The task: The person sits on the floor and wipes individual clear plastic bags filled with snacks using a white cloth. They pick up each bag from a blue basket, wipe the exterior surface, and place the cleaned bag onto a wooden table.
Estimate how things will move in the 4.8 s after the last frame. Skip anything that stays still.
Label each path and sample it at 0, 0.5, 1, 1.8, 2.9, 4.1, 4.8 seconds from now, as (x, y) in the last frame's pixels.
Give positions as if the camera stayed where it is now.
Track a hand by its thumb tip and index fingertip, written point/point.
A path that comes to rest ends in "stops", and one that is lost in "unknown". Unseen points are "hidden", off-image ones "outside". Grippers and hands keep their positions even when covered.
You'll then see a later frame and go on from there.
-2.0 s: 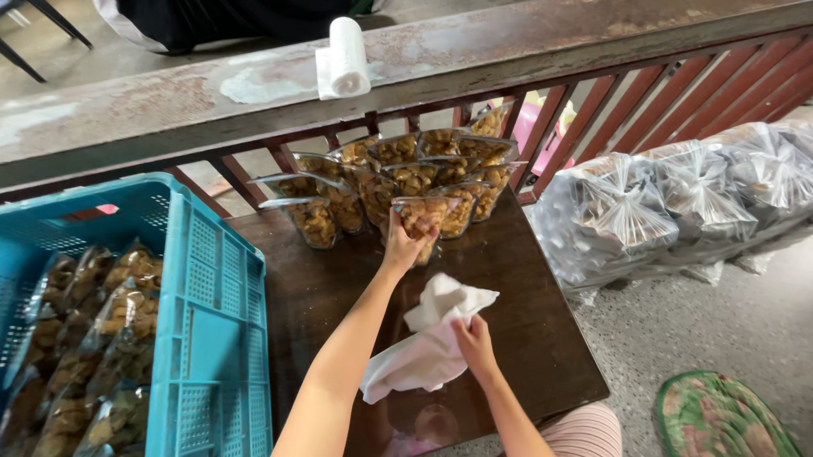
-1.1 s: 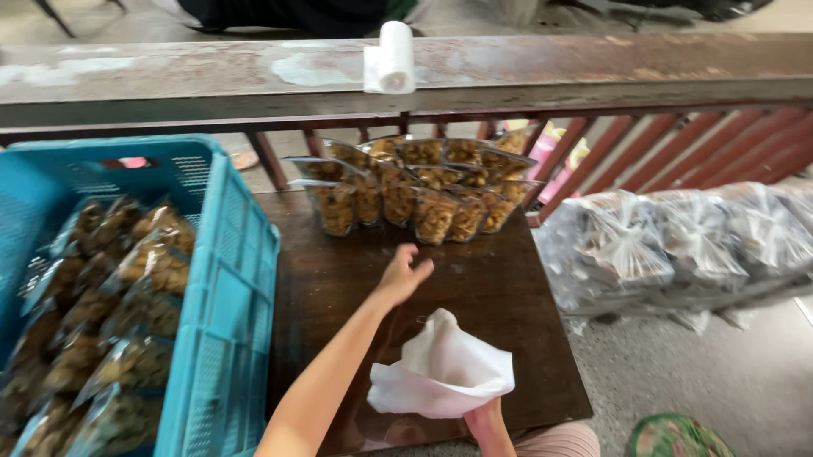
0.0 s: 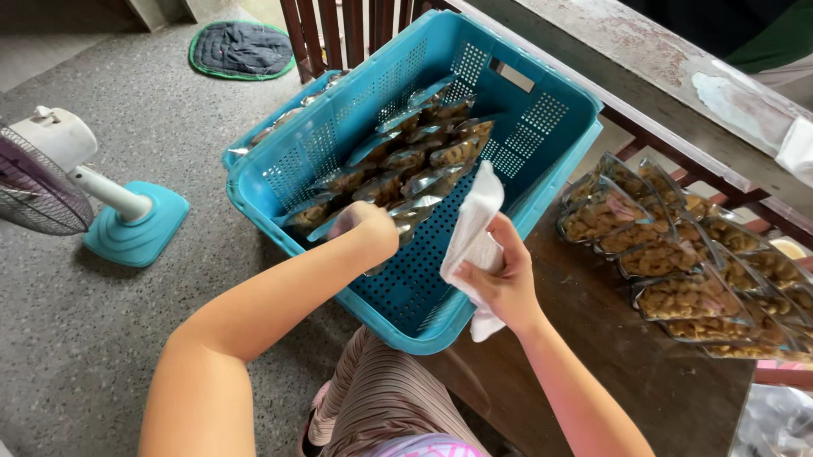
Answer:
white cloth: (474, 248) (540, 335) outside outside outside outside outside
clear snack bag: (387, 235) (580, 266) outside outside outside outside outside
left hand: (361, 260)/(360, 242) (570, 296)/(573, 293) (705, 440)/(679, 434) outside outside outside outside
right hand: (461, 267)/(476, 218) (548, 305)/(588, 282) outside outside outside outside outside

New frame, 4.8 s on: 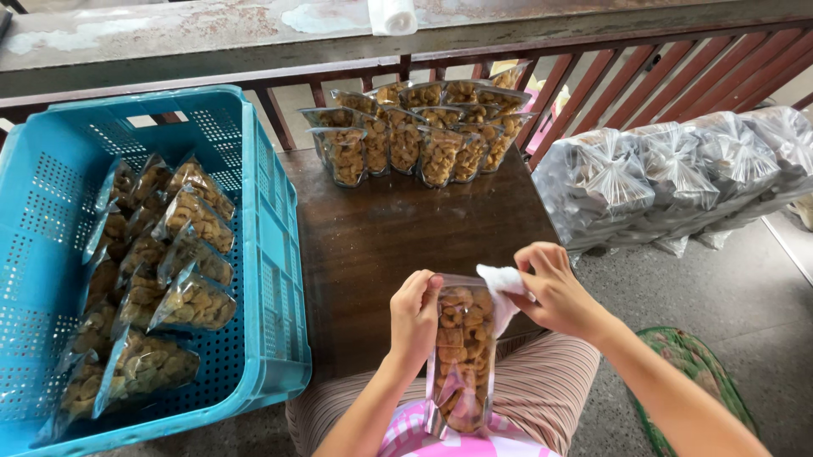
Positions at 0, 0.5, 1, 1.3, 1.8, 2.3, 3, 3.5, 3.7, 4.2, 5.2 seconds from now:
white cloth: (502, 292) (379, 322) (441, 281) (444, 246) (427, 254) (426, 281) (460, 318) (445, 315) (441, 295) (434, 318) (439, 295)
clear snack bag: (462, 353) (465, 306) (423, 255) (445, 287) (444, 292) (404, 249) (435, 223) (436, 245) (431, 238) (416, 234) (412, 169)
left hand: (434, 278)/(435, 286) (416, 224)/(425, 229) (391, 246)/(448, 244) (424, 298)/(445, 246) (418, 303)/(434, 244) (390, 281)/(400, 243) (390, 231)/(383, 214) (398, 261)/(433, 243) (409, 253)/(430, 237) (383, 210)/(405, 200) (423, 171)/(390, 164)
right hand: (512, 300)/(516, 281) (500, 301)/(477, 268) (449, 323)/(431, 302) (452, 259)/(468, 210) (429, 273)/(441, 223) (420, 299)/(453, 251) (481, 298)/(492, 276) (434, 273)/(436, 216) (413, 251)/(442, 200) (449, 262)/(443, 252) (475, 263)/(474, 254)

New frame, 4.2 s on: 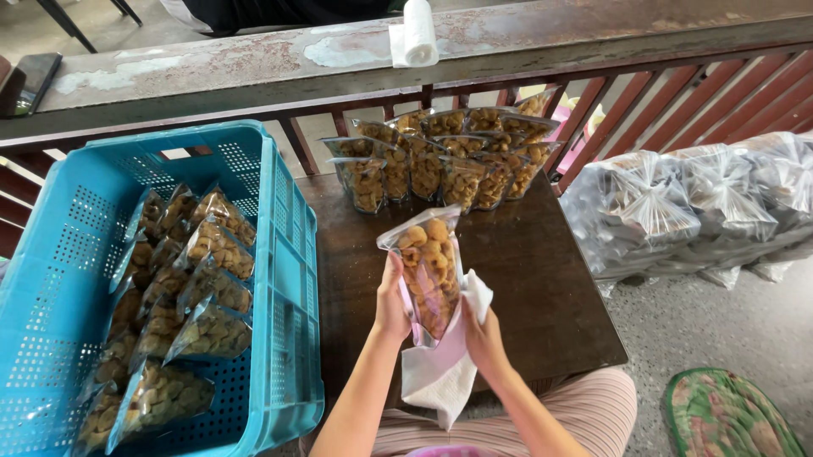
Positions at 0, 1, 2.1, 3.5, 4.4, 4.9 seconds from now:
white cloth: (447, 362) (455, 332) (330, 347) (137, 319) (558, 454) (471, 376)
clear snack bag: (428, 273) (430, 199) stops
clear snack bag: (225, 215) (225, 215) (225, 215) (137, 184) (439, 373) (434, 410)
left hand: (391, 254)/(416, 240) (440, 202)/(408, 194) (269, 269)/(272, 257) (86, 170)/(69, 179) (434, 340)/(433, 345) (424, 356)/(445, 354)
right hand: (463, 302)/(458, 290) (493, 298)/(492, 290) (374, 341)/(343, 317) (65, 273)/(99, 284) (509, 438)/(511, 407) (460, 382)/(450, 367)

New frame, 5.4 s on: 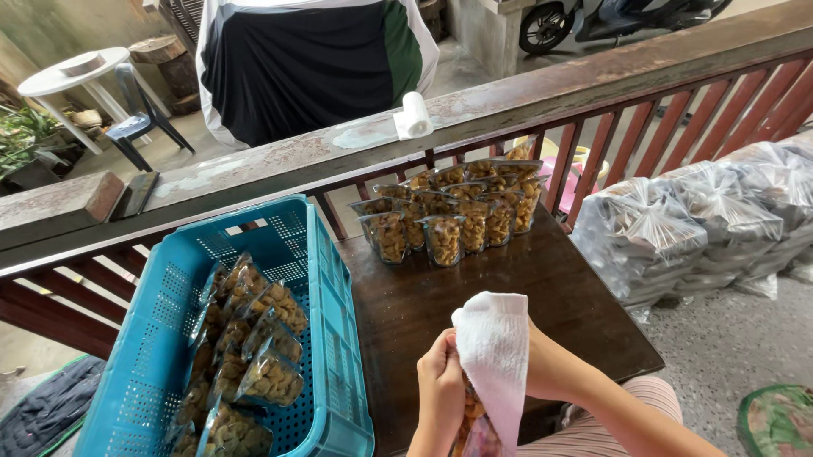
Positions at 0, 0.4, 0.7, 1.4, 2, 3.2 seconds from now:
white cloth: (495, 353) (501, 331) (520, 309) (513, 344) (493, 310) (450, 359)
clear snack bag: (476, 419) (459, 399) (455, 384) (443, 385) (460, 352) (411, 343)
left hand: (455, 341)/(474, 338) (438, 325)/(458, 321) (439, 329)/(440, 332) (417, 312)/(418, 309) (412, 287)/(395, 274) (379, 366)/(413, 327)
right hand: (474, 359)/(468, 340) (501, 359)/(496, 327) (506, 321)/(499, 315) (516, 359)/(505, 336) (492, 320)/(496, 296) (439, 384)/(437, 335)

